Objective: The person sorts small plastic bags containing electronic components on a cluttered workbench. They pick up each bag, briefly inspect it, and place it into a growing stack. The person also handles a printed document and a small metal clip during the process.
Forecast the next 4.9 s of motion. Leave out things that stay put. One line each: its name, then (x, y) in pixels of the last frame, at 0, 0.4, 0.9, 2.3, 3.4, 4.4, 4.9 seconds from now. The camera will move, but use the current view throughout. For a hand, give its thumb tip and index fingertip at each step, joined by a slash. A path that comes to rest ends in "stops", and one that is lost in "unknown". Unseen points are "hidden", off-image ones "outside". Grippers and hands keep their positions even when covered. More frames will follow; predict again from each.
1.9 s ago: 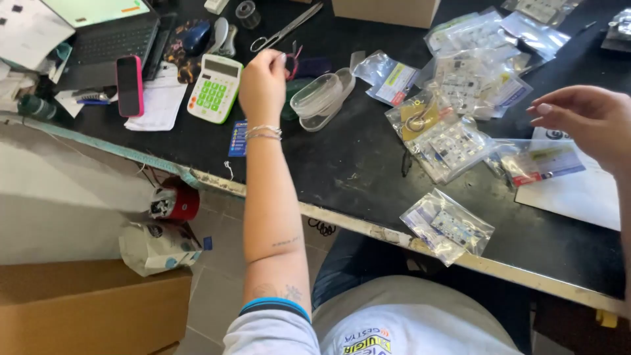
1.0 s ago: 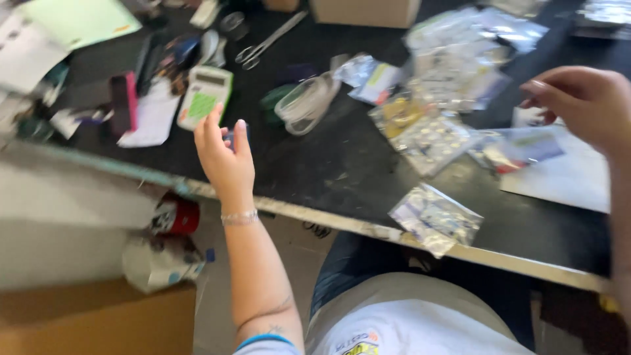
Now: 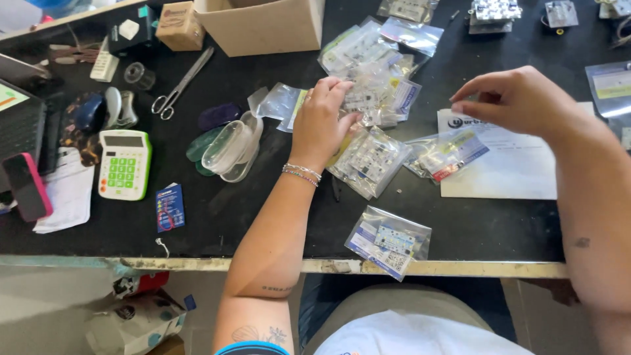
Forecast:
circuit board bag with red and blue label: (447, 156) (444, 154) (443, 155) (474, 98) (540, 67) (614, 97) (614, 97)
circuit board bag with blue QR label: (387, 243) (387, 243) (387, 243) (387, 243) (387, 243) (389, 241) (414, 208)
left hand: (358, 116)/(351, 86) (379, 119)/(385, 104) (399, 133)/(399, 127) (430, 156)/(434, 155) (427, 153)/(428, 130) (393, 249)/(416, 214) (415, 191)/(409, 185)
right hand: (459, 109)/(456, 110) (473, 160)/(444, 137) (467, 180)/(435, 139) (498, 58)/(490, 50) (582, 46)/(565, 48) unknown

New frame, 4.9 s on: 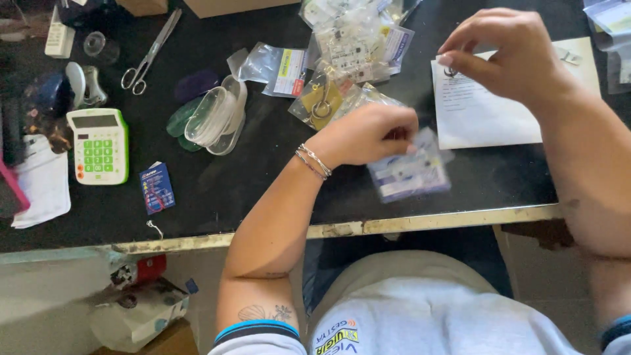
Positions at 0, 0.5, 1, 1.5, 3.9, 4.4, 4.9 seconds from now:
circuit board bag with blue QR label: (409, 168) (420, 85) (446, 62) (463, 58) hidden hidden hidden
bag with yellow-backed board and wires: (319, 102) (319, 102) (319, 102) (319, 102) (319, 102) (343, 84) (369, 65)
left hand: (410, 150)/(403, 143) (394, 69)/(383, 67) (379, 62)/(415, 53) (412, 84)/(392, 39) (347, 70)/(319, 53) (359, 65)/(346, 32) (360, 62)/(352, 59)
right hand: (439, 56)/(445, 53) (438, 83)/(435, 56) (471, 30)/(480, 22) (492, 17)/(501, 22) (486, 7)/outside (450, 34)/(455, 32) (426, 57)/(431, 56)

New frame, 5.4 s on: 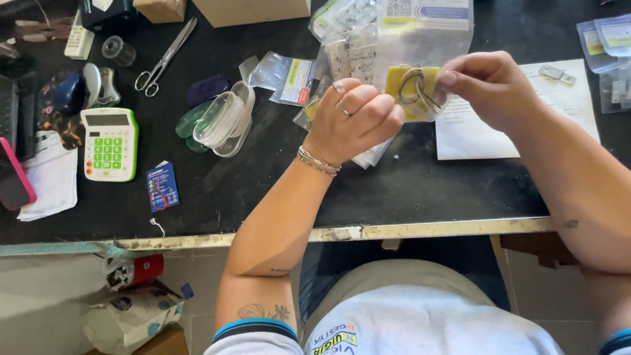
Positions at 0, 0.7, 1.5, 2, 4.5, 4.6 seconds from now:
bag with yellow-backed board and wires: (419, 64) (453, 32) (420, 52) (412, 64) hidden hidden
left hand: (395, 101)/(398, 109) (381, 80)/(383, 38) (420, 104)/(368, 35) (413, 107)/(391, 54) (366, 131)/(351, 94) (368, 138)/(352, 102)
right hand: (442, 79)/(435, 88) (437, 69)/(442, 76) (413, 107)/(418, 108) (405, 117)/(406, 91) unknown

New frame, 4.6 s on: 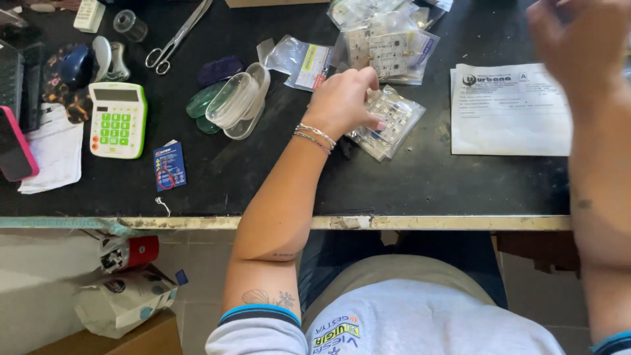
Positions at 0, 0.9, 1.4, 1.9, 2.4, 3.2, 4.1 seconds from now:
green-label bag with brown board and blue wires: (388, 122) (403, 56) (433, 38) (430, 91) (430, 77) (472, 97) (474, 48)
left hand: (385, 132)/(372, 94) (396, 52)/(372, 33) (412, 67)/(396, 45) (394, 80)/(405, 91) (405, 86)/(404, 102) (394, 57)/(427, 58) (401, 89)/(416, 59)
right hand: (537, 2)/(546, 4) (449, 69)/(443, 58) (467, 70)/(443, 55) (462, 102)/(470, 105) (458, 100)/(456, 107) (481, 76)/(497, 60) (513, 34)/(506, 51)

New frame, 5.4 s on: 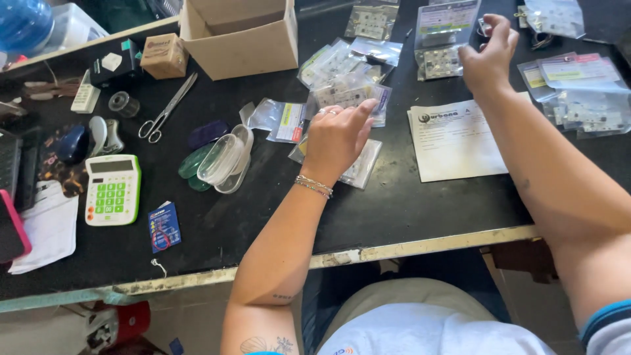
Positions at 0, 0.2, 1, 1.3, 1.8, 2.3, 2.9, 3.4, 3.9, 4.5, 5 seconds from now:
green-label bag with green circuit board: (360, 163) (360, 163) (360, 163) (359, 168) (391, 114) (426, 87) (415, 74) (442, 28) hidden hidden hidden
bag with yellow-backed board and wires: (299, 152) (299, 152) (299, 152) (299, 152) (299, 152) (299, 152) (299, 152) (299, 152) (299, 152) (333, 148) (416, 119)
left hand: (370, 120)/(373, 104) (366, 121)/(370, 102) (355, 157)/(330, 139) (360, 168)/(345, 141) (374, 121)/(361, 97) (382, 112)/(366, 101) (388, 118)/(368, 101) (360, 113)/(351, 98) (332, 130)/(318, 112) (337, 146)/(327, 117) (409, 146)/(420, 150)
right hand: (468, 50)/(484, 22) (457, 67)/(461, 46) (402, 123)/(398, 116) (398, 129)/(393, 123) (425, 92)/(405, 111) (446, 80)/(436, 80) (436, 69)/(432, 70) (465, 29)/(467, 31) (470, 18)/(492, 55) (410, 109)/(409, 103) (446, 103)/(408, 98)

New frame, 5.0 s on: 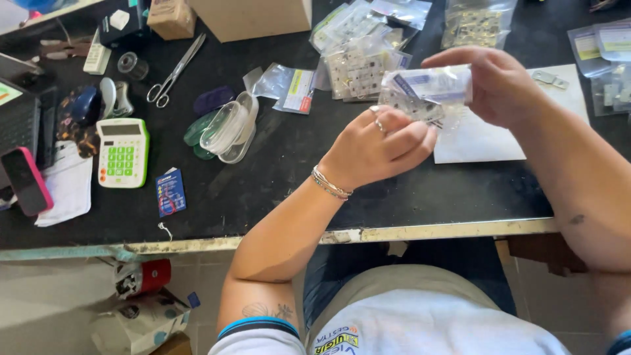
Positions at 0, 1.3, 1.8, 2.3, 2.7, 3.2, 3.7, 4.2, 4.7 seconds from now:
bag with yellow-backed board and wires: (424, 97) outside stops
blue-label bag with white circuit board: (363, 73) (363, 73) (363, 73) (363, 73) (363, 73) (363, 73) (363, 73) (397, 89) (395, 71)
left hand: (419, 127)/(430, 132) (424, 127)/(446, 131) (411, 125)/(443, 128) (377, 88)/(384, 66) (360, 90)/(330, 51) (372, 107)/(360, 60) (375, 112)/(353, 64) (398, 97)/(380, 90) (405, 95)/(398, 79)

